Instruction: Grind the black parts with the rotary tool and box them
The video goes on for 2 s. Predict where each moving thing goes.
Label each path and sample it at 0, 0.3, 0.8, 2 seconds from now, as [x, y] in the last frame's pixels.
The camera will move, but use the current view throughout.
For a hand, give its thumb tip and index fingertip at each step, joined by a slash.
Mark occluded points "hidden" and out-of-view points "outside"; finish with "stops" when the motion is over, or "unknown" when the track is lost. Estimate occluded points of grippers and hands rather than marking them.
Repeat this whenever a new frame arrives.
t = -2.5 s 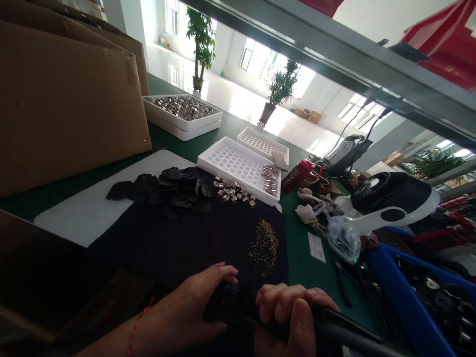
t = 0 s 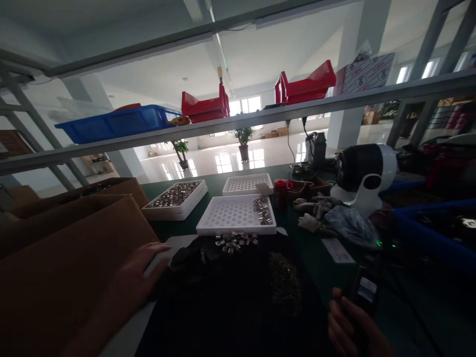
black electric screwdriver: hidden [358, 310] [355, 313] [356, 320]
small silver cylindrical motor: hidden hidden [243, 272] [264, 353]
left hand: [163, 254]/[168, 248] [237, 248]/[238, 242] [243, 277]/[248, 267] outside/[261, 312]

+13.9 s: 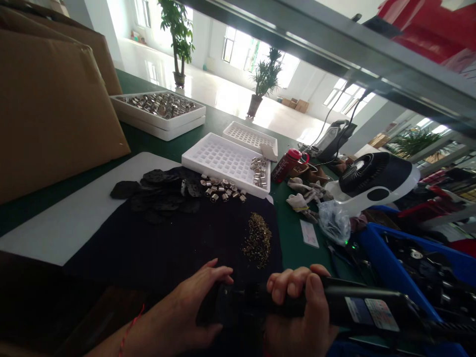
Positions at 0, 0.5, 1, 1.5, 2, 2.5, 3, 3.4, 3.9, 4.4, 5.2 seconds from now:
black electric screwdriver: [333, 302] [320, 303] [342, 311] [361, 318] [359, 305] [291, 291] [296, 298] [305, 314] [289, 307] [286, 298] [293, 309]
right hand: [311, 270]/[310, 268] [288, 266]/[293, 275] unknown

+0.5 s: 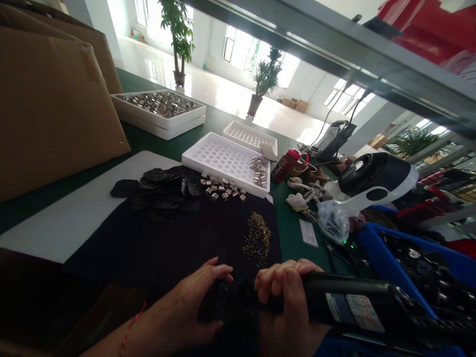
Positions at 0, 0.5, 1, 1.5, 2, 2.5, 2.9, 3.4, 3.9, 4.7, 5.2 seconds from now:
black electric screwdriver: [318, 299] [340, 308] [359, 315] [357, 302] [290, 289] [295, 296] [304, 312] [288, 304] [285, 296] [292, 307] [352, 316]

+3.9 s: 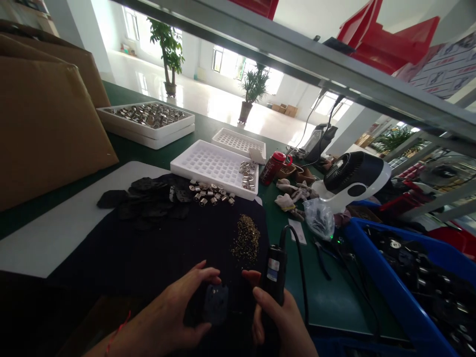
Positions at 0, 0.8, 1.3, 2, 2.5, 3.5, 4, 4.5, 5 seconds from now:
black electric screwdriver: [271, 293] [277, 302] [328, 303] [340, 301] [348, 310] [298, 289] [284, 288] [268, 288] [346, 305]
right hand: [254, 284]/[243, 273] [258, 292]/[248, 277] [306, 277]/[304, 273] [320, 268]/[324, 271] [323, 275]/[325, 273] [279, 260]/[280, 258] unknown

